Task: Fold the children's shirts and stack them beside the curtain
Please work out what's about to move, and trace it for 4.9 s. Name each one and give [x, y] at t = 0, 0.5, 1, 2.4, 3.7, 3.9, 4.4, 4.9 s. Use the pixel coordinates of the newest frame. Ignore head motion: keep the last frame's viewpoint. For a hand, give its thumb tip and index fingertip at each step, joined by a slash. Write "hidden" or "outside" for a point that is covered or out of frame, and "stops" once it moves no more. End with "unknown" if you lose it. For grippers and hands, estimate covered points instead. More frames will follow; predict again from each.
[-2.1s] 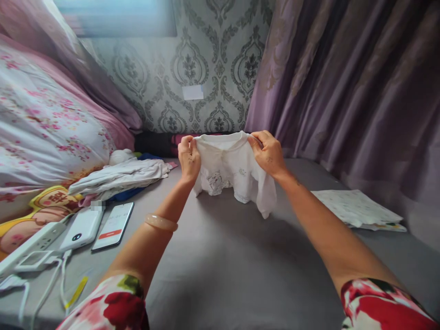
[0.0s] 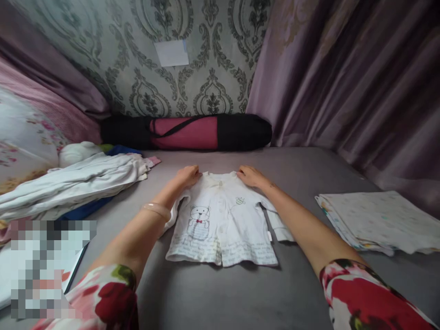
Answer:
left hand: [202, 174]/[198, 175] [207, 170]/[203, 171] [216, 174]/[216, 169] [248, 176]/[249, 176] [251, 173]/[249, 173] [250, 173]/[248, 173] [263, 200]/[257, 200] [270, 239]/[263, 241]
right hand: [237, 173]/[238, 175] [233, 171]/[233, 170] [264, 178]/[268, 186] [309, 196]/[300, 195] [303, 185]/[302, 183] [302, 186]/[301, 186] [302, 187]/[302, 184] [305, 190]/[295, 185]

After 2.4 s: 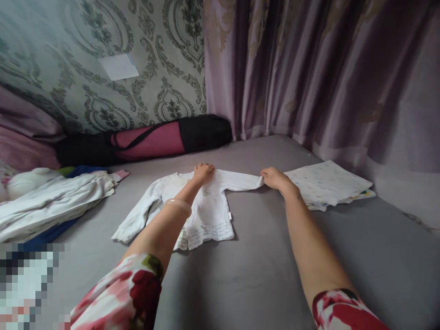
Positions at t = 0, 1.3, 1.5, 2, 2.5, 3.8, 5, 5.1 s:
left hand: [213, 171]/[216, 171] [216, 168]/[216, 168] [216, 168]/[215, 169] [225, 189]/[221, 191] [232, 221]/[227, 224] [210, 176]/[214, 175] [207, 177]/[204, 170] [196, 178]/[195, 170]
right hand: [264, 177]/[259, 178] [259, 169]/[260, 168] [259, 170]/[260, 170] [259, 171]/[261, 169] [262, 173]/[255, 171] [265, 173]/[258, 170] [247, 175]/[248, 168] [245, 175]/[246, 168]

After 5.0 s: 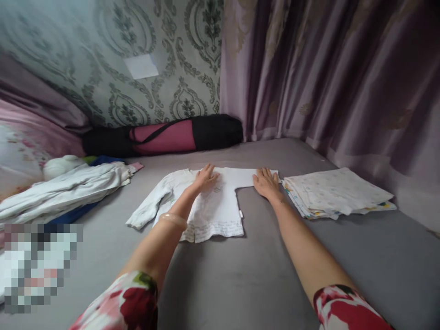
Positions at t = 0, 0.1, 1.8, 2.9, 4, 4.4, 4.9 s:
white baby shirt with bear print: [204, 202] [205, 202] [205, 200] [206, 201] [208, 200] [203, 199] [192, 203]
left hand: [216, 175]/[214, 168] [206, 175]/[205, 167] unknown
right hand: [256, 176]/[258, 170] [254, 176]/[255, 169] [171, 180]/[177, 173] [165, 183]/[175, 173] unknown

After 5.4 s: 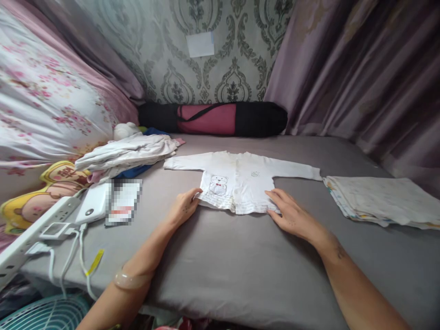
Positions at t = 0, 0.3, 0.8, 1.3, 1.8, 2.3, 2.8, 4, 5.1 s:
left hand: [197, 199]/[202, 193] [198, 200]/[202, 194] [194, 201]/[200, 193] [194, 201]/[198, 196] [196, 202]/[214, 195] [187, 211]/[202, 204] [224, 211]/[233, 200] [237, 213]/[235, 213] [199, 187]/[198, 187]
right hand: [271, 210]/[266, 194] [276, 213]/[271, 203] [281, 214]/[271, 207] [287, 214]/[273, 207] [259, 195]/[255, 185] [266, 219]/[260, 215] [248, 214]/[239, 211] [240, 203]/[235, 204] [233, 208]/[229, 213]

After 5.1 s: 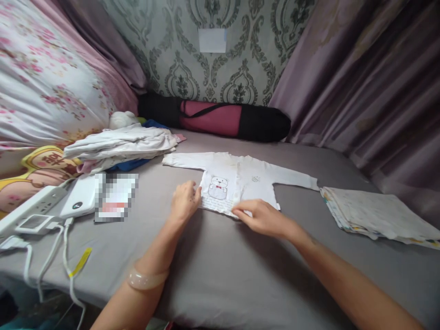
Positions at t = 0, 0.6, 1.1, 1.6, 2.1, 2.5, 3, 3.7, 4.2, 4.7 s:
left hand: [200, 188]/[198, 187] [197, 194]/[195, 198] [195, 197]/[194, 200] [192, 192]/[190, 196] [182, 179]/[182, 181] [203, 197]/[214, 187] [191, 199]/[205, 189] [212, 203]/[215, 194] [211, 202]/[216, 193] [233, 218]/[238, 207]
right hand: [236, 212]/[231, 217] [203, 169]/[200, 168] [212, 174]/[212, 169] [199, 187]/[207, 174] [172, 226]/[178, 206] [211, 200]/[211, 185] [198, 216]/[201, 195] [238, 195]/[240, 182] [227, 240]/[228, 216] [259, 215]/[254, 201]

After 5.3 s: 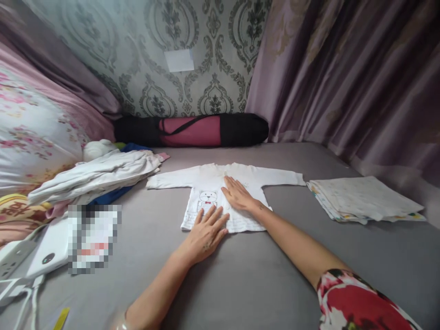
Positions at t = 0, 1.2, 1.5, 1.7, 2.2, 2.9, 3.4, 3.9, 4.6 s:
left hand: [226, 231]/[230, 217] [211, 219]/[208, 204] [211, 221]/[207, 205] [210, 221]/[207, 205] [202, 214]/[199, 202] [208, 218]/[210, 204] [231, 201]/[233, 191] [244, 176]/[251, 172] [258, 181]/[253, 169]
right hand: [222, 189]/[223, 179] [205, 175]/[208, 168] [201, 170]/[208, 164] [200, 170]/[207, 164] [225, 176]/[226, 166] [257, 247]/[242, 239] [295, 171]/[297, 170] [297, 177]/[296, 177] unknown

